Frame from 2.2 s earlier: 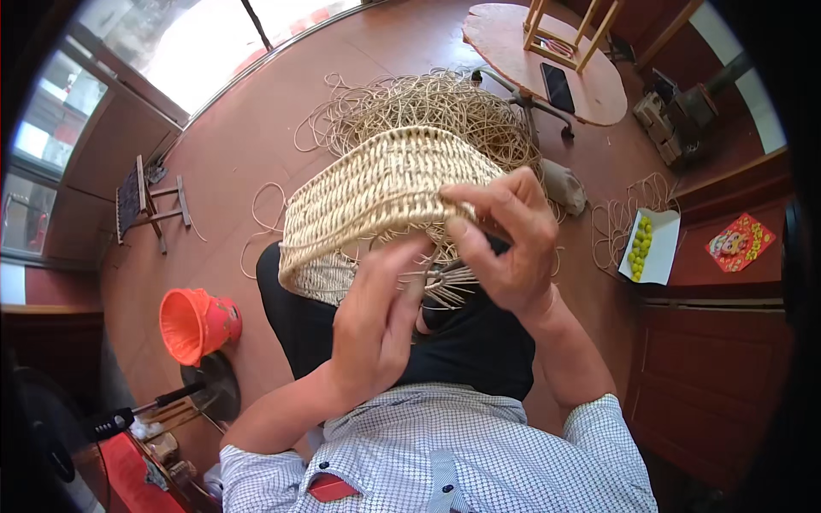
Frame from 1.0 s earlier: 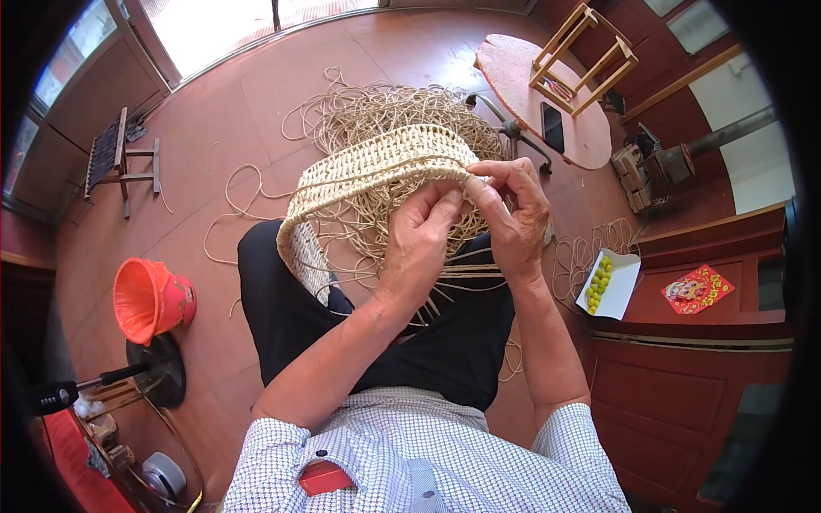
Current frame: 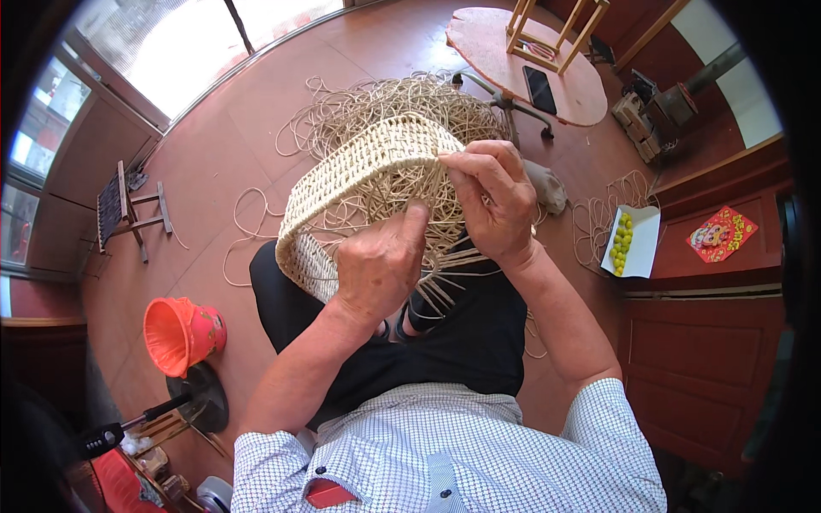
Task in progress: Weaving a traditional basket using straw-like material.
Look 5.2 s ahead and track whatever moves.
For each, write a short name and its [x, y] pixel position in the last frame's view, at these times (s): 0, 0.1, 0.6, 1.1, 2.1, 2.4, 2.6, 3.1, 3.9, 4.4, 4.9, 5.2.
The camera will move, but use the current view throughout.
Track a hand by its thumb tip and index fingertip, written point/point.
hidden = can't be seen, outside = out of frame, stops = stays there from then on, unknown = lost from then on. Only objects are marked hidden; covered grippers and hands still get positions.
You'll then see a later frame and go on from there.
partly woven straw basket: [372, 167] [377, 171] [385, 176] [395, 184] [394, 198] [394, 200] [393, 201] [401, 200] [409, 187] [410, 187] [403, 190] [409, 186]
long straw weaving strand: [427, 190] [425, 192] [417, 213] [408, 218] [411, 242] [407, 241] [406, 239] [411, 266] [419, 296] [222, 253] [218, 472] [394, 224]
left hand: [414, 229]/[418, 209] [409, 227]/[418, 207] [397, 251]/[408, 231] [390, 248]/[401, 230] [404, 275]/[398, 277] [405, 270]/[400, 273] [403, 271]/[399, 272] [410, 288]/[401, 289] [393, 313]/[408, 333] unknown
right hand: [454, 169]/[448, 158] [452, 169]/[448, 156] [457, 160]/[450, 152] [447, 145]/[441, 136] [462, 207]/[460, 198] [458, 203]/[459, 192] [457, 202]/[457, 191] [456, 207]/[455, 200] [424, 242]/[416, 232] [415, 211]/[416, 204] [415, 207]/[414, 198] [422, 213]/[419, 202]

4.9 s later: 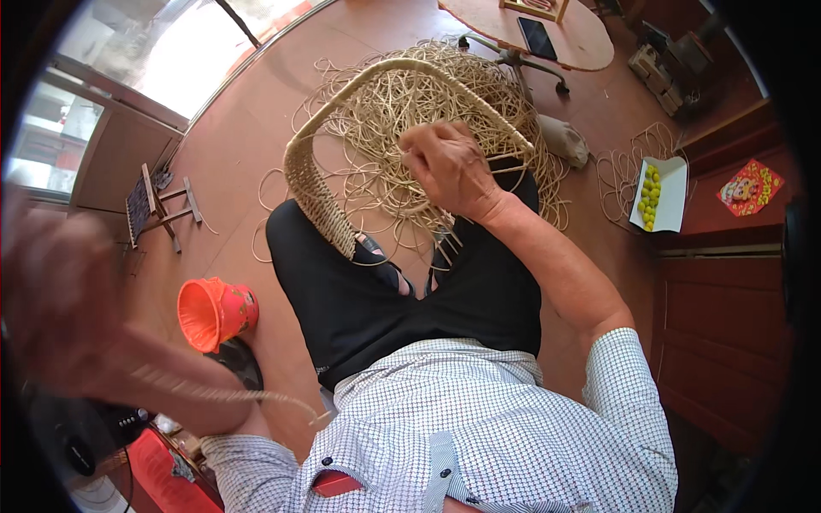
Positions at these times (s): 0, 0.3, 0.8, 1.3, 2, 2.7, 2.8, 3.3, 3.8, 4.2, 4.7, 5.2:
long straw weaving strand: [192, 389] [376, 163] [425, 203] [401, 221] [285, 287] [504, 217] [488, 212] [197, 184] [325, 166] [318, 267] [322, 204] [213, 206]
right hand: [411, 154]/[408, 145] [421, 160]/[416, 149] [432, 167]/[422, 155] [423, 172]/[418, 155] [417, 159]/[419, 152] [433, 162]/[423, 154] [426, 168]/[419, 158] [408, 160]/[412, 154] [416, 164]/[414, 155] [432, 164]/[419, 154] [417, 167]/[410, 156] [402, 165]/[407, 159]

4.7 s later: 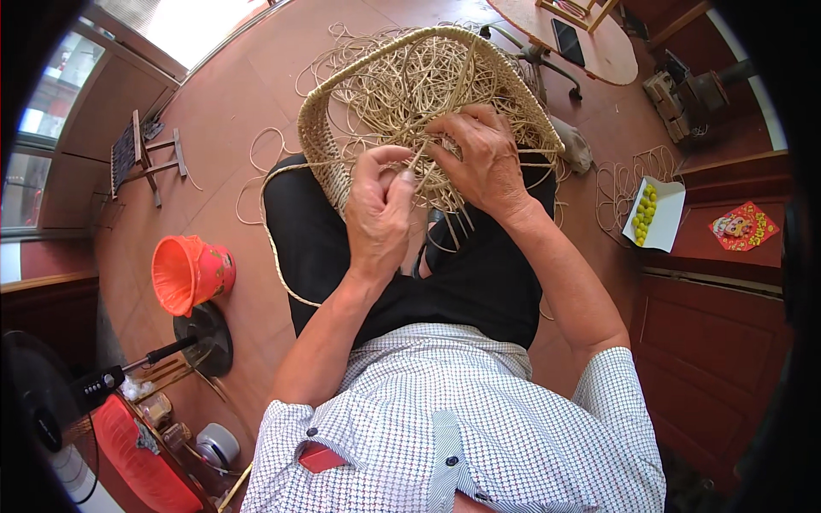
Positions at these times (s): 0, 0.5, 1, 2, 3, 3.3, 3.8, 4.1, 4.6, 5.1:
partly woven straw basket: [426, 113] [431, 113] [426, 113] [423, 118] [438, 111] [434, 106] [436, 107] [441, 110] [441, 108] [445, 96]
long straw weaving strand: [333, 163] [205, 155] [317, 145] [372, 133] [131, 248] [298, 200] [429, 84] [449, 51] [450, 52] [454, 47]
left hand: [409, 172]/[407, 155] [54, 187]/[49, 180] [411, 200]/[418, 188] [422, 154]/[431, 185] [186, 121]/[194, 96] [401, 149]/[407, 131] [414, 79]/[409, 76] [446, 40]/[439, 33] [446, 27]/[436, 29] [452, 44]/[443, 37]
right hand: [440, 141]/[435, 129] [425, 136]/[431, 131] [430, 133]/[430, 125] [450, 144]/[439, 128] [425, 139]/[429, 134] [427, 142]/[430, 136] [426, 143]/[437, 138] [427, 146]/[440, 142] [456, 134]/[459, 128] [472, 76]/[481, 55]

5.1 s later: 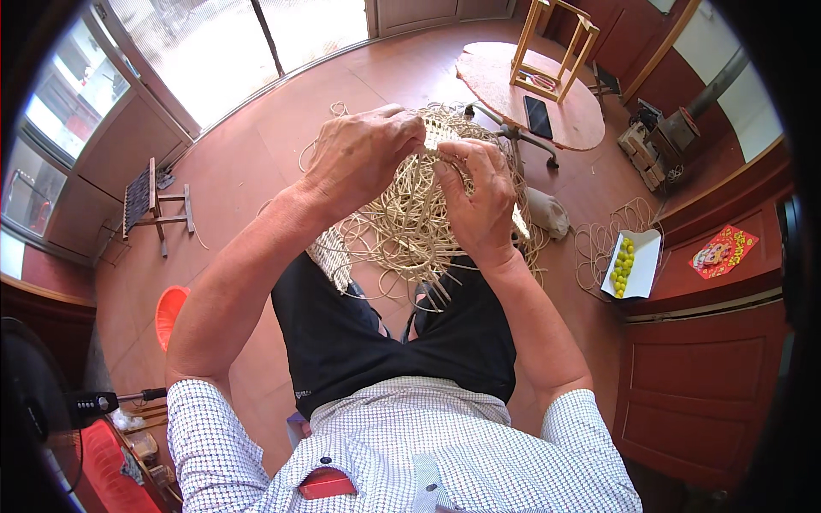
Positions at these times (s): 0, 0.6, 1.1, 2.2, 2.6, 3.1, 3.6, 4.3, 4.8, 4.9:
partly woven straw basket: [417, 186] [426, 204] [427, 237] [422, 233] [427, 233] [432, 232] [423, 236] [430, 232] [427, 229] [424, 227]
long straw weaving strand: [423, 144] [415, 236] [404, 269] [411, 282] [415, 280] [423, 276] [417, 249] [396, 203] stops
left hand: [421, 142]/[415, 136] [405, 236]/[400, 233] [391, 262]/[390, 252] [395, 306]/[405, 272] [393, 305]/[411, 271] [389, 303]/[411, 274] [403, 249]/[408, 206] [418, 256]/[405, 245] [403, 254]/[403, 235] [403, 250]/[405, 236]
right hand: [439, 167]/[445, 149] [418, 238]/[434, 230] [414, 298]/[434, 288] [416, 298]/[425, 284] [411, 299]/[423, 286] [412, 298]/[425, 285] [415, 299]/[422, 285] [416, 298]/[422, 283] [416, 292]/[425, 278] [415, 287]/[426, 272]

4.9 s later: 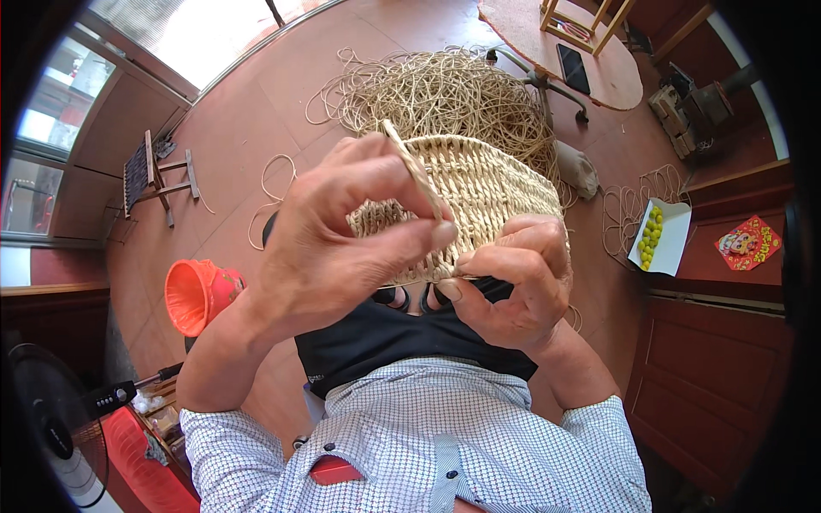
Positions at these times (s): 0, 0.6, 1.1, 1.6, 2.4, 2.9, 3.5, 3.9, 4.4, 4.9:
partly woven straw basket: [455, 203] [380, 164] [379, 162] [374, 160] [403, 152] [422, 160] [426, 161] [424, 164] [424, 167] [416, 167]
long straw weaving strand: [413, 173] [423, 126] [442, 173] [458, 199] [426, 175] [434, 253] [424, 219] [426, 225] [430, 336] [487, 353]
left hand: [430, 237]/[433, 220] [453, 235]/[431, 179] [474, 220]/[451, 189] [458, 217]/[442, 215] [407, 202]/[422, 187] [403, 242]/[419, 216] [394, 237]/[416, 222] [404, 228]/[416, 214] [421, 240]/[427, 234] [422, 253]/[424, 235]
right hand: [443, 275]/[459, 264] [449, 166]/[452, 146] [457, 167]/[459, 148] [446, 148]/[455, 133] [441, 125]/[448, 105] [426, 280]/[420, 260] [428, 227]/[415, 198] [427, 221]/[425, 230] [433, 329]/[439, 354] [573, 379]/[584, 380]

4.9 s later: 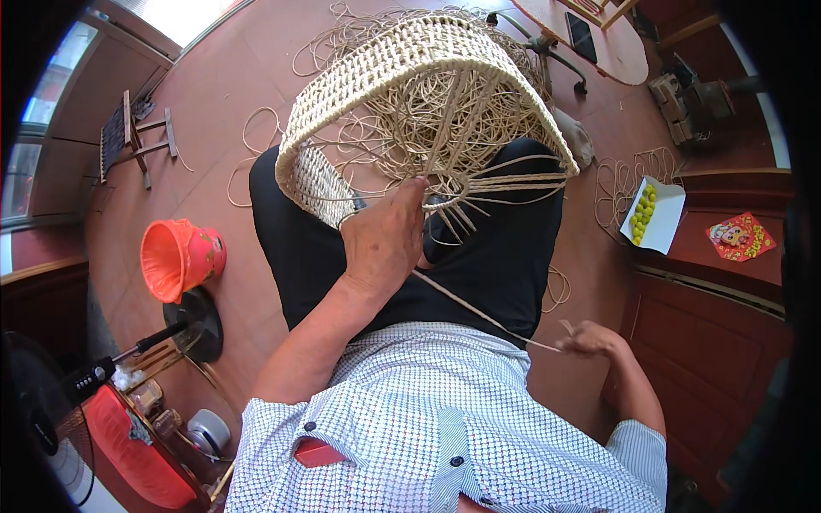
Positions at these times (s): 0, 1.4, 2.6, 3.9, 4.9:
partly woven straw basket: [417, 109] [448, 101] [422, 103] stops
long straw weaving strand: [481, 314] [416, 283] [435, 214] [442, 217] [388, 189]
left hand: [418, 202]/[422, 182] [369, 63]/[399, 96] [438, 171]/[443, 174] [435, 179]/[427, 151] [338, 263]/[351, 275]
right hand: [564, 347]/[574, 349] [430, 134]/[442, 131] [444, 143]/[433, 123] [443, 143]/[433, 126] [428, 135]/[435, 127]

